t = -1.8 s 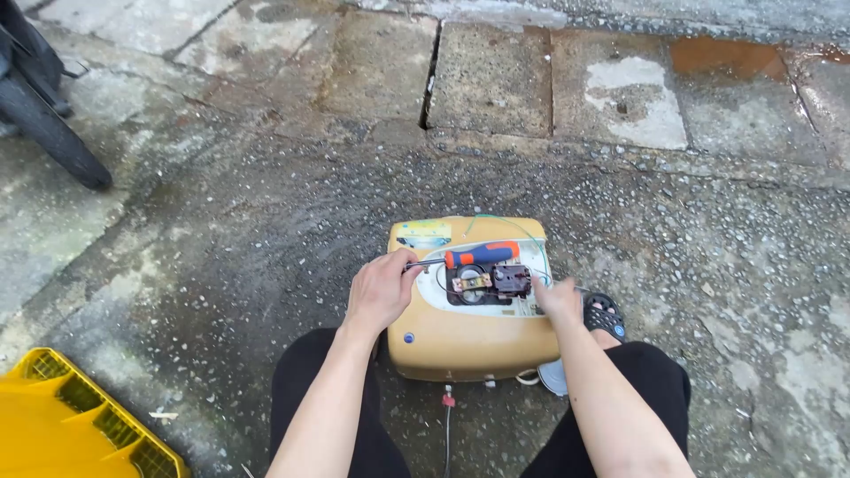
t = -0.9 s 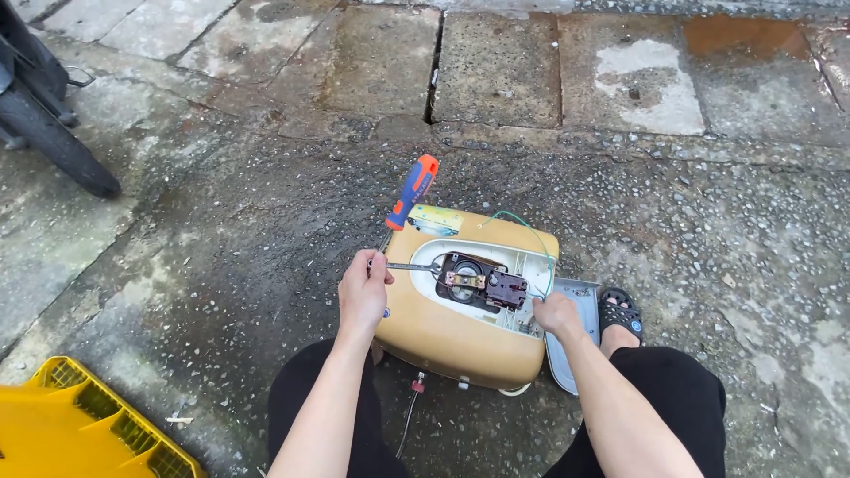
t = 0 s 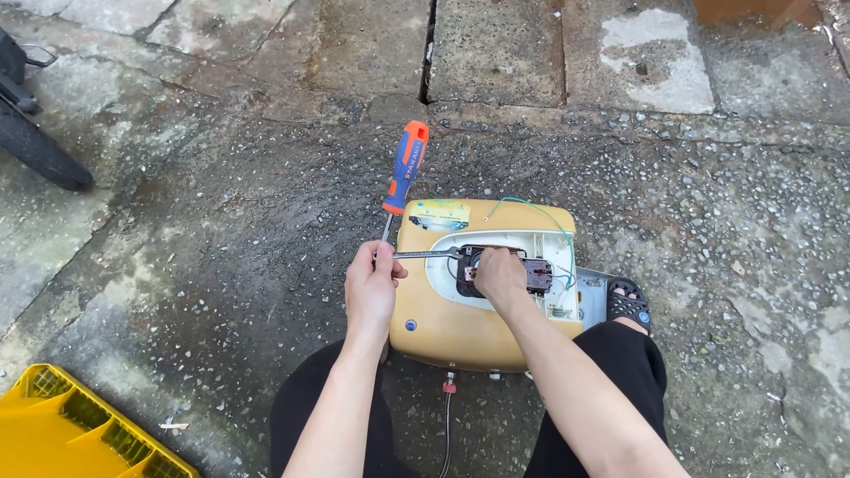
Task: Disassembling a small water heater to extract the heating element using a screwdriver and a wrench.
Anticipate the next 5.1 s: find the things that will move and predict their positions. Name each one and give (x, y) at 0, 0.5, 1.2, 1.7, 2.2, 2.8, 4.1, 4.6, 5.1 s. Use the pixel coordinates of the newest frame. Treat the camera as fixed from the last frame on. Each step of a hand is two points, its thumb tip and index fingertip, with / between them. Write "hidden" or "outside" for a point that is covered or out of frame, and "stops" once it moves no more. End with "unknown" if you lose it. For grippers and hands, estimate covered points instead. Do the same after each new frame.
blue and orange screwdriver: (401, 186) (405, 180) (446, 183) (534, 252) (493, 323) (471, 324) (520, 303) (459, 320) (472, 327)
steel wrench: (424, 254) (426, 251) (445, 251) hidden hidden hidden hidden hidden hidden
left hand: (381, 247)/(397, 256) (386, 242)/(401, 253) (415, 238)/(426, 248) (471, 246)/(468, 255) (483, 254)/(475, 263) (488, 253)/(477, 263) (477, 252)/(465, 259) (491, 264)/(477, 269) (501, 266)/(485, 270)
right hand: (487, 268)/(493, 270) (489, 268)/(499, 264) (491, 274)/(491, 277) (589, 210)/(531, 233) (486, 338)/(487, 319) (459, 332)/(470, 318) (524, 320)/(518, 315) (451, 324)/(458, 323) (462, 328)/(467, 328)

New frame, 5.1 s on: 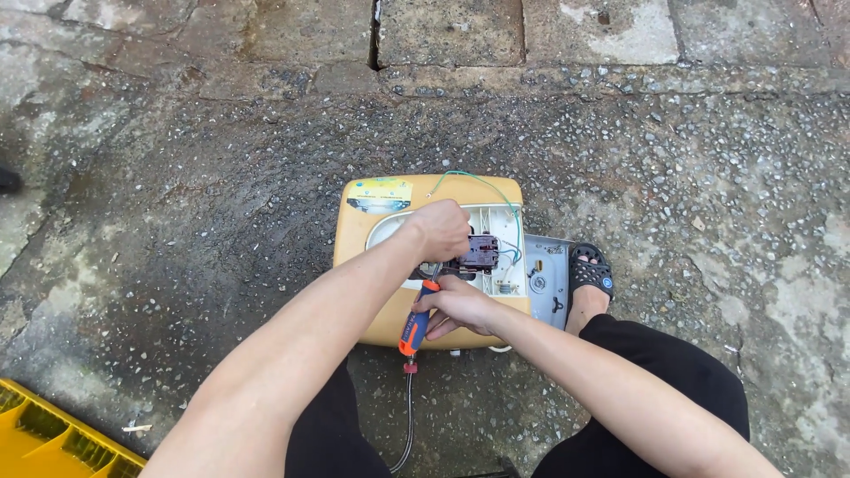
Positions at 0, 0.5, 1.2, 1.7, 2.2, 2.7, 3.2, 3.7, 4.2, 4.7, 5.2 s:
blue and orange screwdriver: (424, 305) (400, 302) (385, 297) (400, 299) (403, 305) (410, 305) (482, 275) (411, 311) (412, 306) (427, 305) (464, 284)
left hand: (456, 237)/(441, 242) (436, 239)/(419, 244) (427, 236)/(411, 236) (444, 236)/(430, 244) (409, 231)/(396, 241) (428, 237)/(418, 243) (432, 237)/(427, 243) (421, 237)/(405, 243) (436, 240)/(421, 244) (420, 237)/(409, 241) (430, 222)/(423, 230)
right hand: (412, 308)/(421, 306) (389, 307)/(398, 305) (374, 297)/(383, 297) (391, 299)/(397, 300) (388, 304)/(393, 304) (396, 302)/(401, 306) (477, 277)/(479, 273) (401, 309)/(414, 305) (401, 303)/(415, 304) (419, 307)/(429, 300) (456, 292)/(462, 271)

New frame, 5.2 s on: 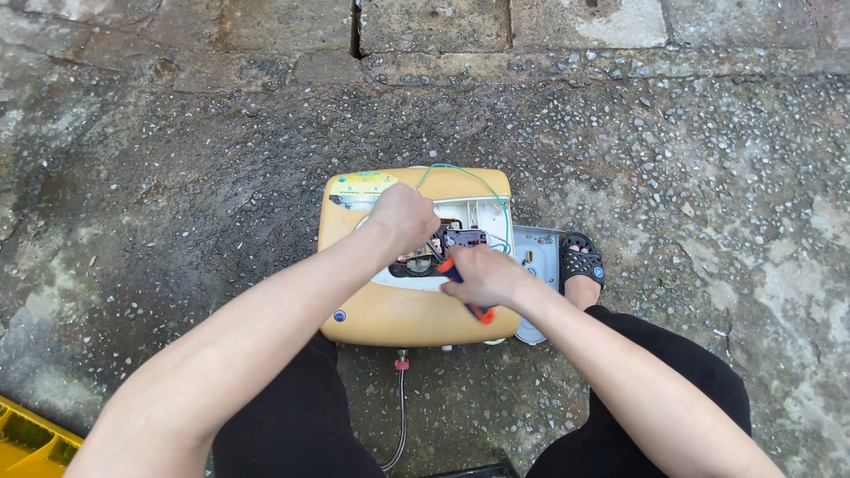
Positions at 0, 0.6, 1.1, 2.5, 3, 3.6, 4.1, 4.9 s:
blue and orange screwdriver: (457, 280) (411, 308) (470, 262) (476, 258) (411, 311) (441, 307) (456, 293) (406, 312)
left hand: (422, 218)/(414, 225) (411, 234)/(399, 238) (415, 237)/(410, 245) (426, 237)/(421, 242) (418, 237)/(407, 242) (419, 238)/(411, 245) (430, 217)/(424, 226) (426, 240)/(413, 245)
right hand: (449, 288)/(455, 266) (401, 308)/(420, 298) (469, 268)/(470, 254) (478, 266)/(471, 251) (403, 316)/(421, 298) (428, 311)/(437, 286) (442, 289)/(447, 278) (395, 303)/(407, 296)

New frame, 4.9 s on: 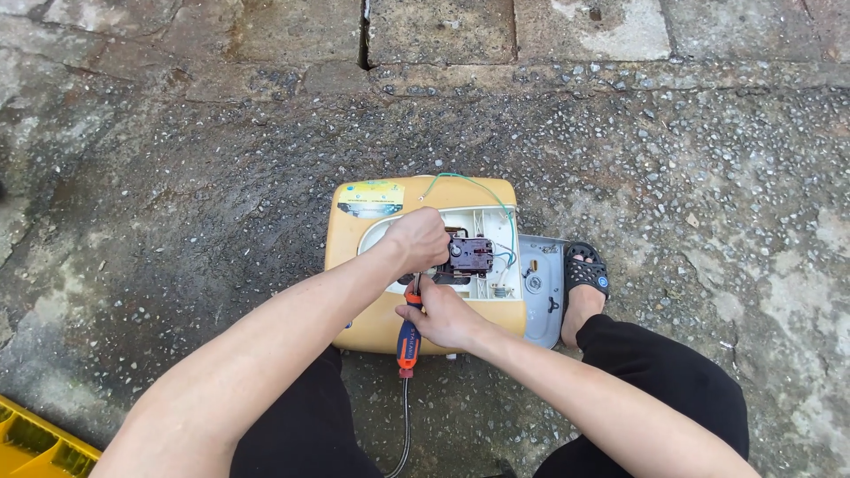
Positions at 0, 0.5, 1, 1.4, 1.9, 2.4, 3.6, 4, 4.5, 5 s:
blue and orange screwdriver: (412, 316) (409, 318) (412, 316) (414, 318) (417, 314) (472, 279) (414, 320) (414, 318) (414, 318) (471, 274)
left hand: (431, 245)/(418, 250) (423, 242)/(408, 247) (418, 242)/(404, 243) (418, 247)/(404, 249) (416, 251)/(402, 246) (425, 244)/(416, 250) (415, 246)/(399, 250) (417, 243)/(403, 247) (419, 245)/(404, 249) (425, 242)/(420, 251)
right hand: (401, 307)/(413, 300) (399, 303)/(409, 297) (402, 304)/(408, 297) (406, 306)/(409, 299) (409, 300)/(412, 296) (455, 284)/(454, 272) (405, 314)/(410, 299) (406, 313)/(410, 297) (404, 314)/(409, 298) (476, 281)/(467, 267)

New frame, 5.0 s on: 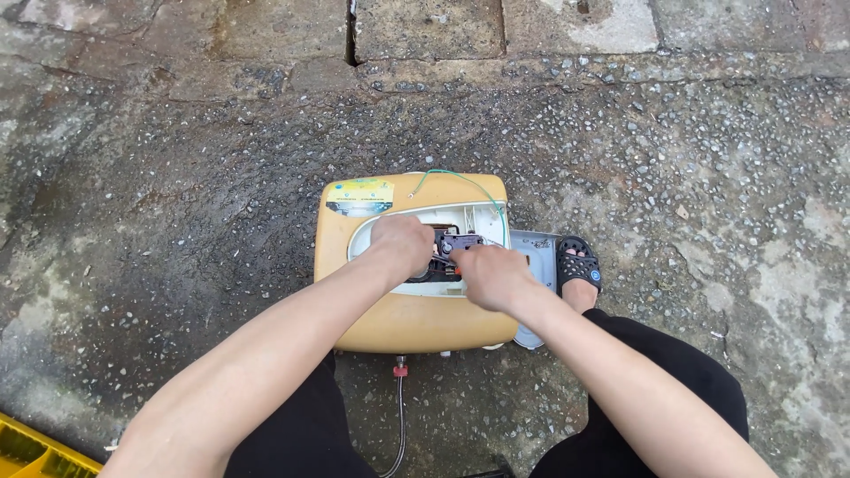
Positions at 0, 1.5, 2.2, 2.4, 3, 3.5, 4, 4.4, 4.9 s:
blue and orange screwdriver: (467, 272) (434, 309) (426, 311) (423, 313) (424, 312) (454, 275) (411, 324) (428, 315) (437, 289)
left hand: (421, 240)/(415, 249) (408, 242)/(398, 248) (409, 235)/(397, 242) (410, 237)/(397, 242) (409, 237)/(401, 243) (417, 235)/(410, 244) (410, 246)/(394, 252) (404, 243)/(394, 249) (388, 243)/(383, 242)
right hand: (472, 279)/(463, 265) (429, 307)/(425, 293) (423, 307)/(423, 289) (417, 309)/(421, 288) (421, 307)/(420, 287) (465, 279)/(458, 272) (406, 320)/(411, 303) (424, 313)/(421, 291) (442, 281)/(449, 263)

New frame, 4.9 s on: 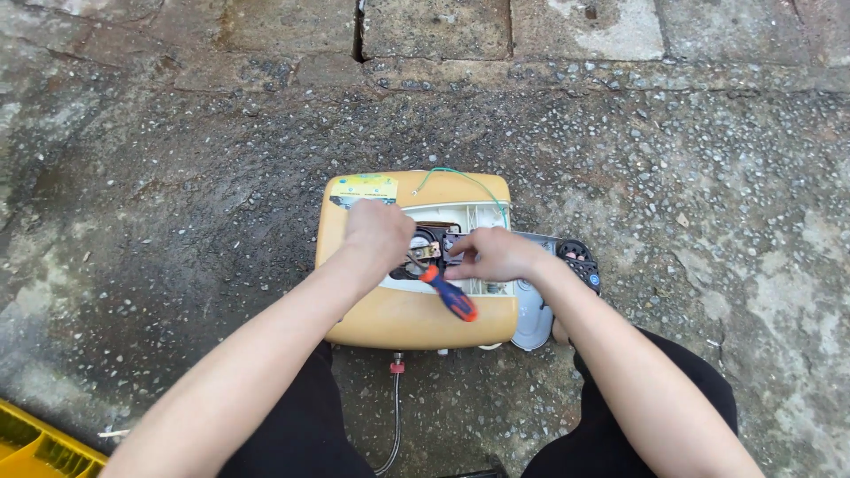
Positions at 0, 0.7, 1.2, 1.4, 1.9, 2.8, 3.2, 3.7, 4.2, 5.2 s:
blue and orange screwdriver: (441, 285) (375, 212) (385, 212) (383, 214) (388, 221) (408, 256) (400, 312) (393, 303) (397, 305) (387, 309)
steel wrench: hidden hidden hidden hidden hidden (355, 235) (377, 249) (399, 262) (402, 262) hidden
left hand: (394, 239)/(389, 237) (319, 248)/(335, 254) (327, 244)/(340, 256) (326, 242)/(338, 257) (326, 245)/(336, 256) (337, 240)/(343, 255) (390, 232)/(377, 243) (414, 227)/(402, 234) stops
right hand: (448, 276)/(454, 260) (432, 246)/(441, 244) (432, 245)/(437, 245) (436, 251)/(436, 252) (430, 260)/(434, 250) (438, 215)/(438, 211) (398, 326)/(406, 289) (394, 297)/(402, 287) (396, 300)/(402, 289) (388, 308)/(391, 297)

